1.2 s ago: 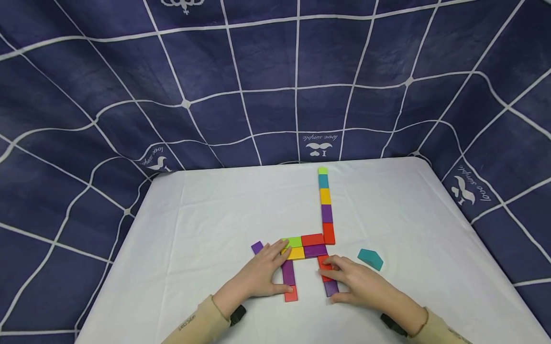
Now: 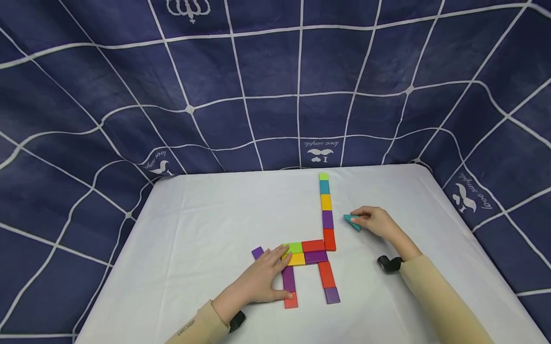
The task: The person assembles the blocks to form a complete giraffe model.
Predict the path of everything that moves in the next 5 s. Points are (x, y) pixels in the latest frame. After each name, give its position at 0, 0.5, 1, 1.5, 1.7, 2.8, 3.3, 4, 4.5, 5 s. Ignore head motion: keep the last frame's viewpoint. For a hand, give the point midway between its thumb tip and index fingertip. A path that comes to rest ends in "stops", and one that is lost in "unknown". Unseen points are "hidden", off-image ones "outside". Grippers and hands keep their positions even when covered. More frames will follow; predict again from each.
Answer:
teal triangular block: (352, 222) (348, 211) (349, 199) (342, 179) (342, 182) (336, 178) stops
right hand: (350, 219) (349, 205) (350, 198) (345, 178) (345, 180) (344, 177) (342, 177) (346, 177) stops

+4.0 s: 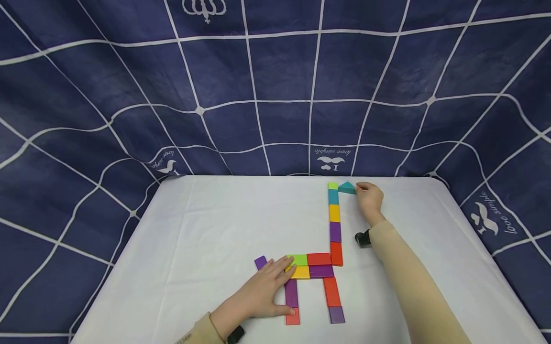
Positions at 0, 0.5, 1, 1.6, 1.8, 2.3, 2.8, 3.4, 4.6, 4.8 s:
right hand: (357, 186) (357, 187) (358, 188) (323, 255) (317, 276) (320, 297) stops

